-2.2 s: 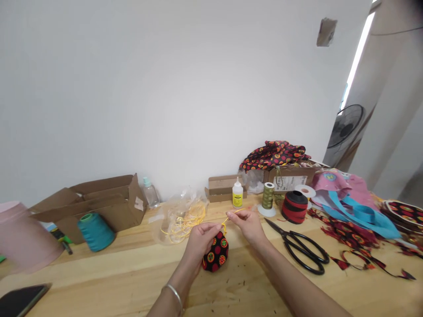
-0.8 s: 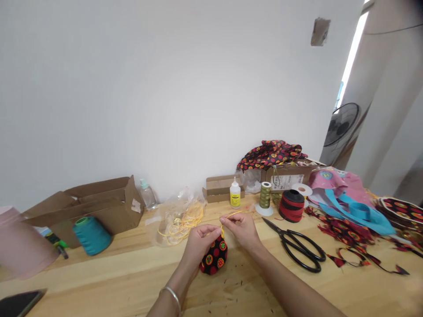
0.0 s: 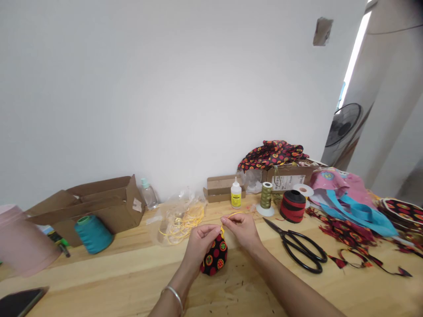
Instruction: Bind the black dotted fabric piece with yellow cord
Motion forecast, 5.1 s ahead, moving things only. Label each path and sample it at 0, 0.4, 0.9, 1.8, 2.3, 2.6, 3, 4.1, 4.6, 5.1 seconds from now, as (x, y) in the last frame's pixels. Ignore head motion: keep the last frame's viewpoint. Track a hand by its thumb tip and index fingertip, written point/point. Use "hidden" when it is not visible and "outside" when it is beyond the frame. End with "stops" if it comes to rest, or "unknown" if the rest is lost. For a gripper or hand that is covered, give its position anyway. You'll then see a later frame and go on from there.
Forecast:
yellow cord: (222, 228) (224, 228) (224, 228) (225, 226) (229, 219) (229, 219) (223, 227) (220, 234) (221, 234) (218, 230)
right hand: (223, 218)/(221, 223) (225, 216)/(223, 220) (225, 216)/(224, 220) (230, 209)/(229, 219) (245, 199)/(245, 201) (247, 197)/(244, 197) (222, 221)/(221, 226) (225, 229)/(210, 222) (221, 229)/(211, 220) (219, 232)/(208, 221)

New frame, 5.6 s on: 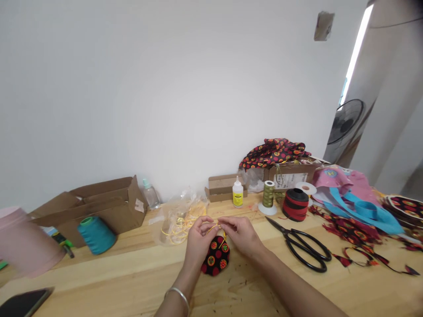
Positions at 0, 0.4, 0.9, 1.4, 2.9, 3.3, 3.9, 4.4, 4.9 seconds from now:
yellow cord: (223, 233) (221, 231) (220, 227) (219, 224) (220, 225) (221, 226) (219, 233) (220, 227) (219, 228)
right hand: (223, 225)/(216, 221) (223, 226)/(220, 221) (223, 228)/(220, 223) (232, 217)/(229, 213) (221, 224)/(226, 223) (220, 225)/(224, 222) (222, 235)/(213, 232) (220, 235)/(214, 233) (219, 233)/(216, 229)

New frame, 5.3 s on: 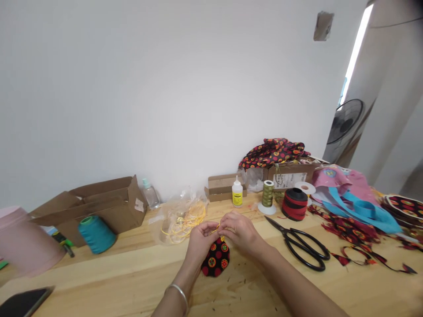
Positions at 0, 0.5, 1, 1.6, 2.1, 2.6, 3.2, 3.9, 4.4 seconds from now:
left hand: (223, 232)/(220, 226) (222, 230)/(220, 225) (217, 226)/(216, 223) (217, 226)/(215, 224) (223, 230)/(223, 225) stops
right hand: (220, 231)/(219, 234) (222, 229)/(220, 230) (229, 211)/(230, 216) (220, 228)/(221, 227) (221, 224)/(220, 224) (224, 220)/(221, 219) (226, 219)/(224, 212) (231, 210)/(229, 206) (222, 222)/(222, 232)

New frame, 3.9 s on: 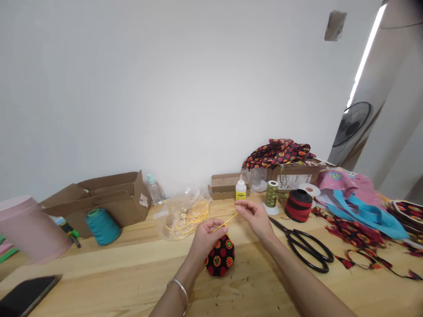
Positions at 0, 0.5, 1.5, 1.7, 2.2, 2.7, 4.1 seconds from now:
right hand: (236, 208)/(233, 205) (226, 220)/(226, 229) (228, 216)/(235, 228) (229, 215)/(236, 227) (229, 214)/(235, 225) (230, 213)/(234, 223) (229, 214)/(229, 221)

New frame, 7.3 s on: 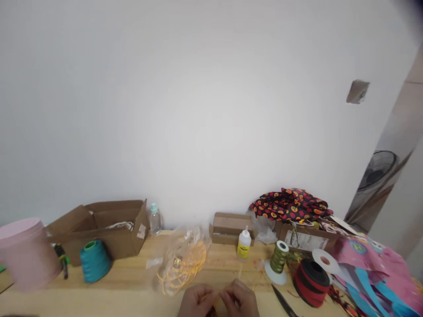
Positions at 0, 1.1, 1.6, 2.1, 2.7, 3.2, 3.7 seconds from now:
yellow cord: hidden (225, 299) (222, 303) (227, 289) (220, 289) (217, 287) (216, 286)

